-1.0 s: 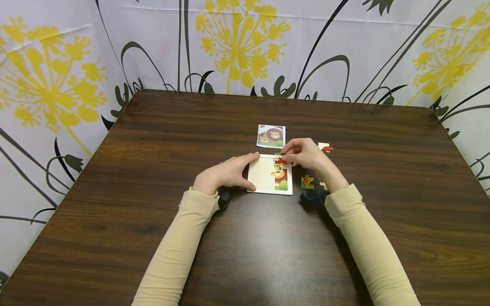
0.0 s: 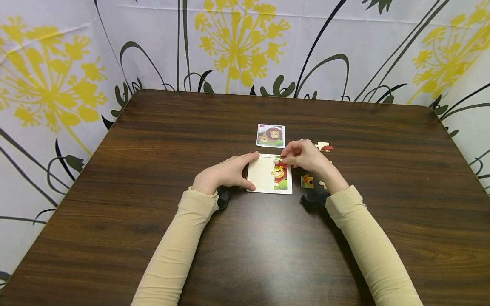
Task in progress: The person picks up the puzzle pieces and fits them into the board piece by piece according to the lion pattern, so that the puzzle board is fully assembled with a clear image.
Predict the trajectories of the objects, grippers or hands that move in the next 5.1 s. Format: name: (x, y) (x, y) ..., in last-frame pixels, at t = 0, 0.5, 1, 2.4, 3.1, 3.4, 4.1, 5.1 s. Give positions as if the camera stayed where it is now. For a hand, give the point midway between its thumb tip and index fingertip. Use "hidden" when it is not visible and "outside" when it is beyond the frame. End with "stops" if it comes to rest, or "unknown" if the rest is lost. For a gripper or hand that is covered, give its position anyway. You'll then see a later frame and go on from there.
right hand: (271, 160) (273, 160) (272, 160) (272, 162) (271, 162) (272, 162) (291, 167) (326, 180)

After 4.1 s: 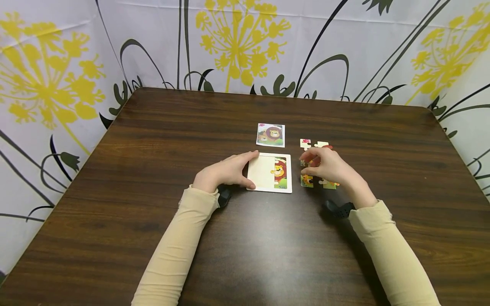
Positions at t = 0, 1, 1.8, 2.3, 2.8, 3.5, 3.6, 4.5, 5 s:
right hand: (291, 167) (326, 179) (337, 180) (328, 180) (321, 181) (322, 182) (322, 182) (323, 183) (320, 178)

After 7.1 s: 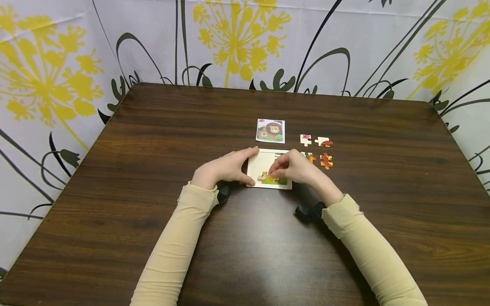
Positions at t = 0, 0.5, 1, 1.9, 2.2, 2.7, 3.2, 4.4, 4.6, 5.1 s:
right hand: (261, 175) (260, 175) (261, 176) (262, 176) (262, 176) (261, 178) (262, 174) (301, 168) (310, 164) (322, 159)

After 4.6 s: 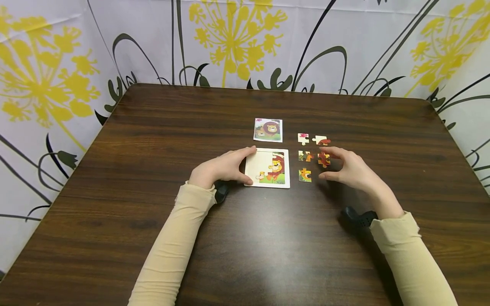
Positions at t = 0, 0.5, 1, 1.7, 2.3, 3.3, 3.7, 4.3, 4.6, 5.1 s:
right hand: (308, 163) (320, 157) (321, 155) (315, 157) (313, 157) (315, 159) (315, 158) (315, 159) (315, 158) (310, 154)

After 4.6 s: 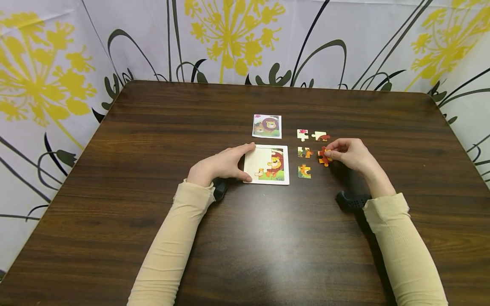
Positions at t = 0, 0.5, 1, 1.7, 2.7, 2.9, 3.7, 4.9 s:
red and orange puzzle piece with lion's mane: (325, 156) (319, 153) (300, 150) (271, 157) (266, 160) stops
right hand: (315, 154) (309, 150) (290, 147) (262, 153) (258, 158) stops

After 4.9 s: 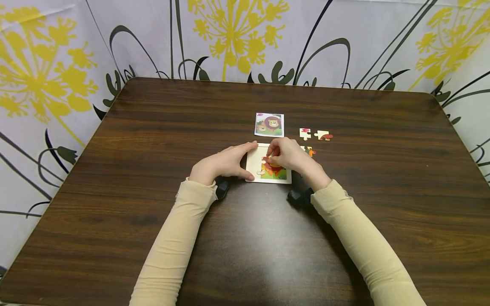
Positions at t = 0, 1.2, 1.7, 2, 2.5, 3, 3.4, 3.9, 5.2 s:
right hand: (259, 159) (274, 159) (309, 153) (322, 147) (322, 139) (318, 136) stops

